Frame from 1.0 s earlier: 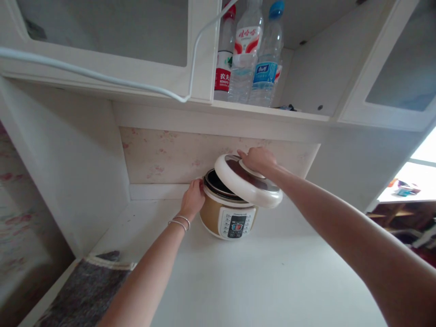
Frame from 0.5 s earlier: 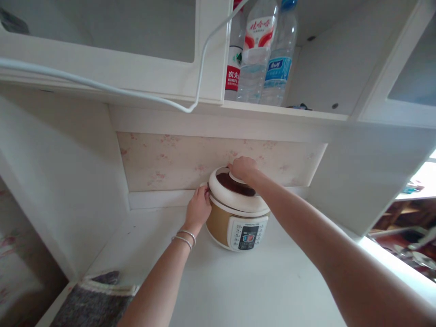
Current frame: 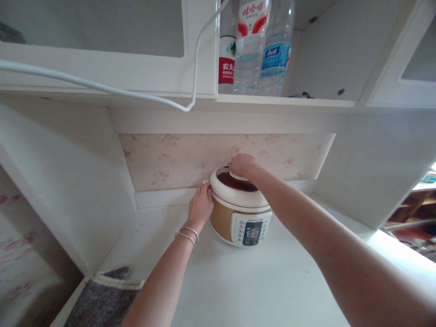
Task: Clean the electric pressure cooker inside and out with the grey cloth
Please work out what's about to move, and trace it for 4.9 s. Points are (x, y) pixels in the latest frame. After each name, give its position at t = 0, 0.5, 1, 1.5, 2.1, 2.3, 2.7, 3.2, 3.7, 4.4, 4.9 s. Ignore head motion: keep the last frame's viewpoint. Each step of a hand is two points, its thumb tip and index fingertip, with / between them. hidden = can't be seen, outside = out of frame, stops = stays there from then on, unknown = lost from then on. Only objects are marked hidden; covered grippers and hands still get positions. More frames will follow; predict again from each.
grey cloth: (104, 301) (104, 301) (104, 301) (104, 301) outside outside (224, 324) (251, 300) (267, 301) (257, 158) (250, 161)
left hand: (210, 192)/(213, 186) (210, 190)/(211, 188) (209, 190)/(212, 188) (195, 220)/(206, 215) unknown
right hand: (226, 164)/(232, 164) (230, 165)/(234, 166) (236, 168)/(234, 163) (288, 268)/(280, 271) (278, 282)/(270, 284) (250, 306)/(246, 310) (246, 303)/(225, 295) (267, 279)/(245, 279) (275, 283)/(260, 274) (265, 159)/(262, 148) (252, 162)/(247, 160)

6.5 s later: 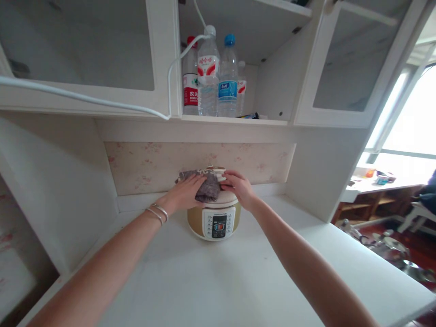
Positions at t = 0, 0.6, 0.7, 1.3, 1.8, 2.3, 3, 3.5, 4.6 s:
grey cloth: (202, 184) (209, 165) (212, 166) (203, 186) (236, 186) (193, 171) (243, 187) (226, 218) (239, 238)
left hand: (204, 203)/(208, 178) (216, 163)/(213, 159) (221, 164)/(218, 159) (209, 191)/(205, 180) (245, 199)/(248, 188) (198, 166)/(195, 164) (256, 205)/(260, 200) (228, 237)/(237, 243) (248, 248)/(238, 230)
right hand: (225, 178)/(222, 175) (250, 247)/(246, 250) (251, 247)/(247, 250) (249, 251)/(245, 253) (250, 253)/(245, 255) (247, 252)/(241, 255) (251, 252)/(246, 255) stops

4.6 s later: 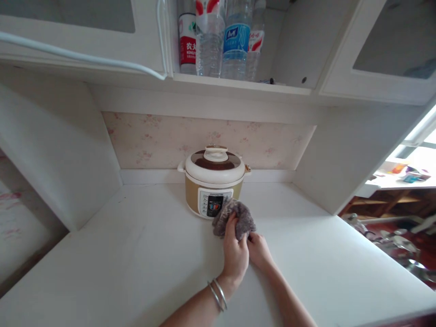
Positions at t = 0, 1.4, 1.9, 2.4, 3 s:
grey cloth: (234, 219) (293, 238) stops
left hand: (240, 229)/(233, 211) (188, 195)/(182, 184) (209, 201)/(200, 182) (260, 206)/(250, 188) unknown
right hand: (244, 236)/(240, 238) (303, 252)/(302, 241) (289, 273)/(292, 254) (287, 273)/(289, 258) (172, 285)/(170, 283)

